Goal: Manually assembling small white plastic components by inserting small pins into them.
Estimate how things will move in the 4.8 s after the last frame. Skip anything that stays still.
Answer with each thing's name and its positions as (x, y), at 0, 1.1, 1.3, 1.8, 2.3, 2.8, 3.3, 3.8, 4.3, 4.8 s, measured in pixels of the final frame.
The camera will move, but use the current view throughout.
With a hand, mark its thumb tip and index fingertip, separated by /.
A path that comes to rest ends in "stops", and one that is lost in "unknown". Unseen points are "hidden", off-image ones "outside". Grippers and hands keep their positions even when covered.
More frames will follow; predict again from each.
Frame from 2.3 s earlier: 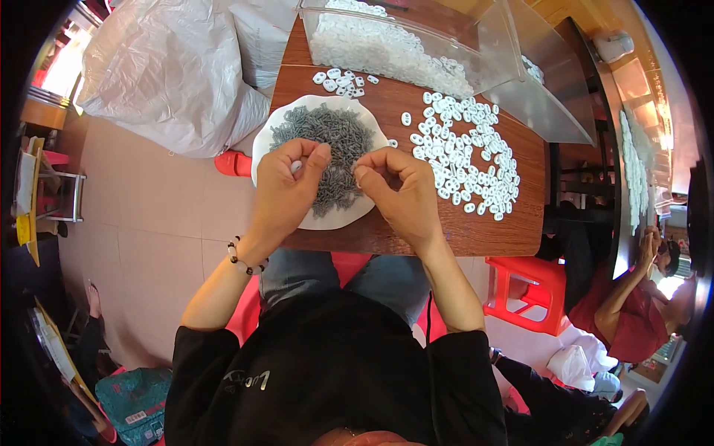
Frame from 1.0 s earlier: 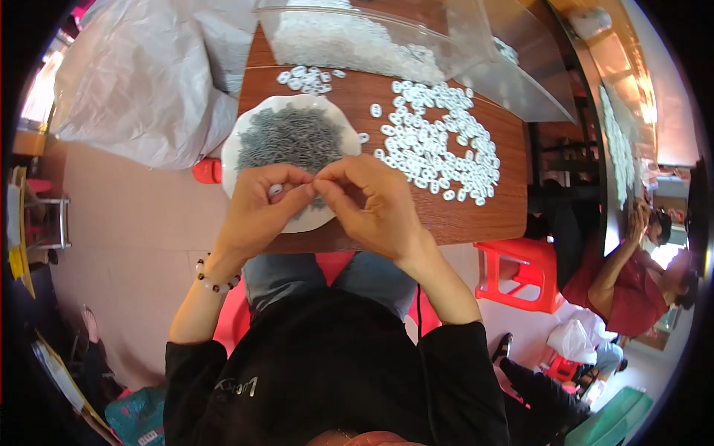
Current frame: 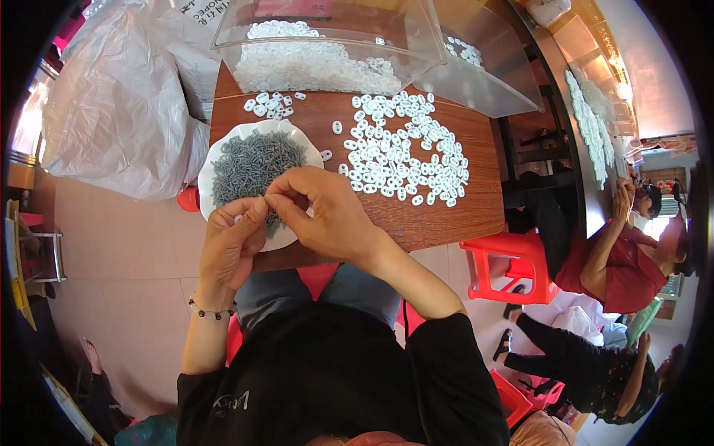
white oval plastic half-shell: (239, 220) (256, 232) (267, 233) (274, 236) (277, 233) (281, 227) (279, 229) hidden hidden hidden
white oval plastic half-shell: hidden (301, 212) (314, 216) (315, 222) (320, 214) (323, 210) (319, 216) stops
small gray pin: (264, 197) hidden hidden (312, 225) hidden hidden hidden (314, 222) (315, 223) hidden
left hand: (254, 201)/(269, 207) (285, 213)/(291, 222) (299, 217)/(303, 227) (306, 222)/(306, 230) (306, 213)/(312, 225) (307, 209)/(316, 222) (311, 214)/(311, 226) stops
right hand: (275, 201)/(276, 197) (306, 215)/(304, 207) (319, 217)/(319, 212) (322, 223)/(320, 218) (326, 216)/(324, 213) (331, 212)/(328, 207) (325, 216)/(324, 213) stops

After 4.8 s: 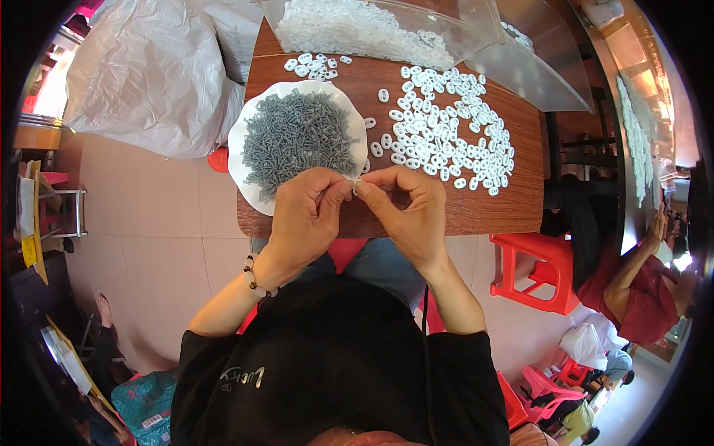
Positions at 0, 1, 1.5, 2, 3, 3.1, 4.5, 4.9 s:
white oval plastic half-shell: hidden hidden (315, 177) hidden hidden hidden (437, 213) (426, 215)
white oval plastic half-shell: (356, 186) (357, 183) (379, 165) (384, 183) hidden hidden (483, 185) (462, 188)
left hand: (348, 183)/(344, 190) (349, 177)/(346, 187) (312, 164)/(340, 151) (382, 190)/(406, 163) (383, 189)/(390, 168) (384, 188)/(391, 168) (437, 219)/(435, 198) (428, 226)/(427, 207)
right hand: (366, 185)/(363, 183) (364, 183)/(362, 180) (386, 166)/(381, 161) (397, 185)/(388, 184) (427, 181)/(420, 176) (428, 178)/(422, 171) (493, 188)/(484, 190) (474, 192)/(463, 191)

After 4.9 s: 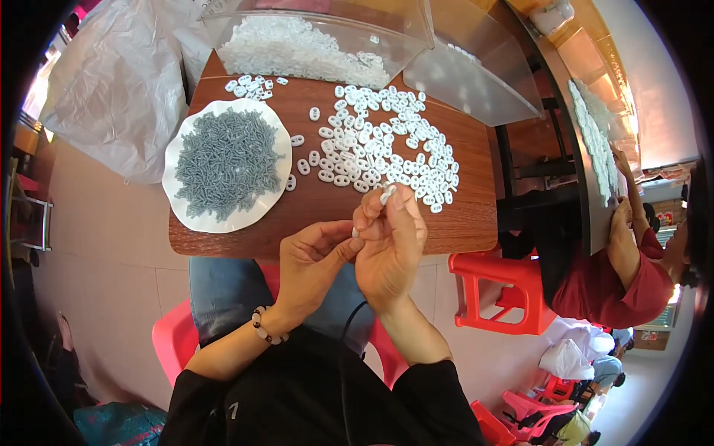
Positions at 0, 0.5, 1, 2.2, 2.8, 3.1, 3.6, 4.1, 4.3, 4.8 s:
white oval plastic half-shell: (355, 232) (315, 215) (309, 223) (306, 222) (306, 222) (306, 221) (305, 225) (306, 240) stops
white oval plastic half-shell: (387, 194) (348, 212) (331, 233) (324, 230) (323, 229) (323, 228) (316, 228) (312, 246) (311, 254) (311, 253)
left hand: (357, 243)/(357, 224) (305, 216)/(317, 209) (294, 220)/(312, 217) (290, 221)/(306, 217) (292, 220)/(306, 216) (291, 221)/(306, 216) (296, 226)/(307, 217) (293, 239)/(307, 233) (296, 243)/(308, 241) (299, 244)/(310, 252)
right hand: (401, 198)/(389, 198) (362, 208)/(354, 208) (342, 223)/(342, 231) (332, 224)/(331, 229) (330, 223)/(331, 227) (332, 222)/(333, 227) (323, 226)/(326, 229) (316, 249)/(319, 236) (313, 259)/(298, 217) (317, 265)/(290, 226)

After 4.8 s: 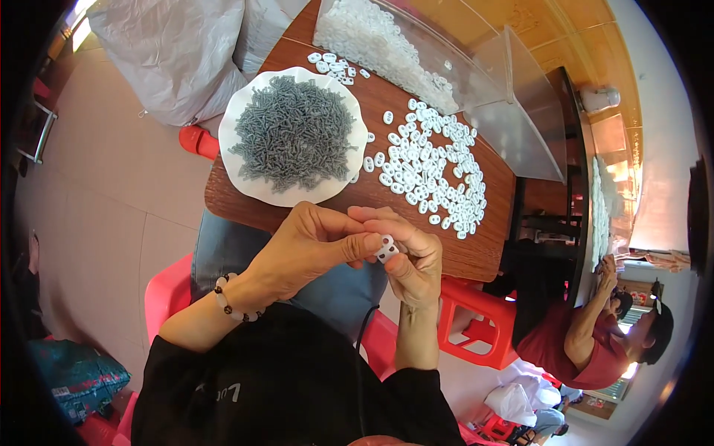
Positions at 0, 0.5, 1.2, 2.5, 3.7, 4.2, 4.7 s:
white oval plastic half-shell: (385, 244) (383, 251) (378, 250) (405, 219) (424, 219) (428, 222) (418, 222)
white oval plastic half-shell: (388, 253) (386, 259) hidden (406, 221) (424, 221) (428, 223) (417, 223)
left hand: (379, 242)/(378, 251) (382, 251)/(380, 257) (375, 255)/(377, 257) (395, 209)/(404, 229) (409, 216)/(424, 225) (412, 220)/(431, 227) (403, 224)/(419, 225)
right hand: (397, 266)/(367, 222) (388, 273)/(366, 225) (376, 268)/(358, 235) (406, 225)/(395, 193) (436, 220)/(416, 199) (438, 221)/(417, 206) (428, 219)/(403, 211)

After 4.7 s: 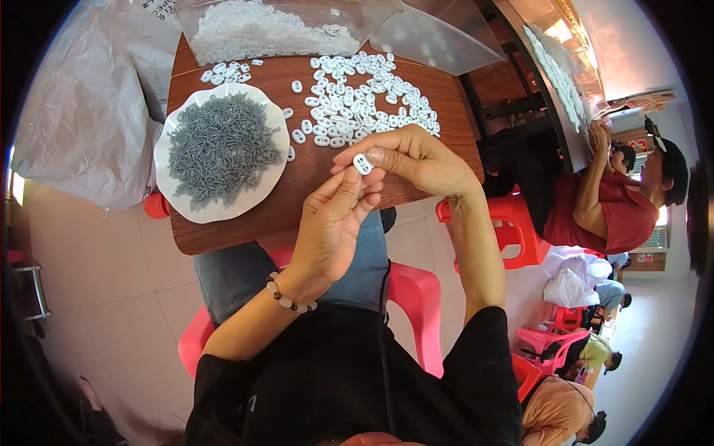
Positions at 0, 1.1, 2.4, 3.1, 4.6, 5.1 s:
white oval plastic half-shell: (363, 164) (358, 172) (362, 182) (362, 187) (375, 183) (373, 182)
white oval plastic half-shell: (363, 165) (358, 173) (363, 185) (363, 189) (375, 184) (373, 185)
left hand: (350, 173)/(368, 166) (346, 180)/(363, 172) (342, 175)/(363, 183) (350, 176)/(364, 189) (367, 192)/(360, 178) (360, 186)/(361, 175)
right hand: (367, 156)/(343, 161) (359, 166)/(341, 173) (370, 189)/(352, 172) (368, 198)/(357, 173) (378, 185)/(362, 173) (374, 189)/(360, 162)

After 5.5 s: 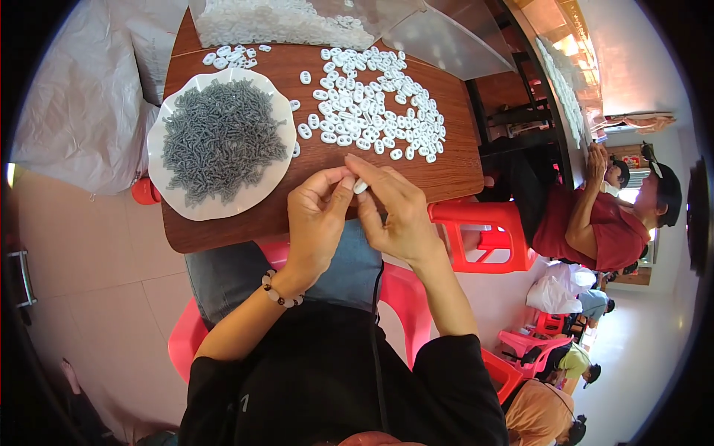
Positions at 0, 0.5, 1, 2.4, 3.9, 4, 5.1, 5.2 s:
left hand: (354, 179)/(361, 171) (353, 176)/(363, 173) (349, 179)/(359, 176) (348, 168)/(359, 164) (344, 181)/(348, 168) (345, 180)/(349, 166) (343, 188)/(345, 161) (343, 187)/(344, 161)
right hand: (367, 194)/(352, 164) (472, 49)/(469, 41) (455, 94)/(452, 89) (373, 161)/(367, 158) (340, 230)/(331, 207) (337, 223)/(327, 197) (262, 74)/(255, 69) (260, 74)/(253, 70)

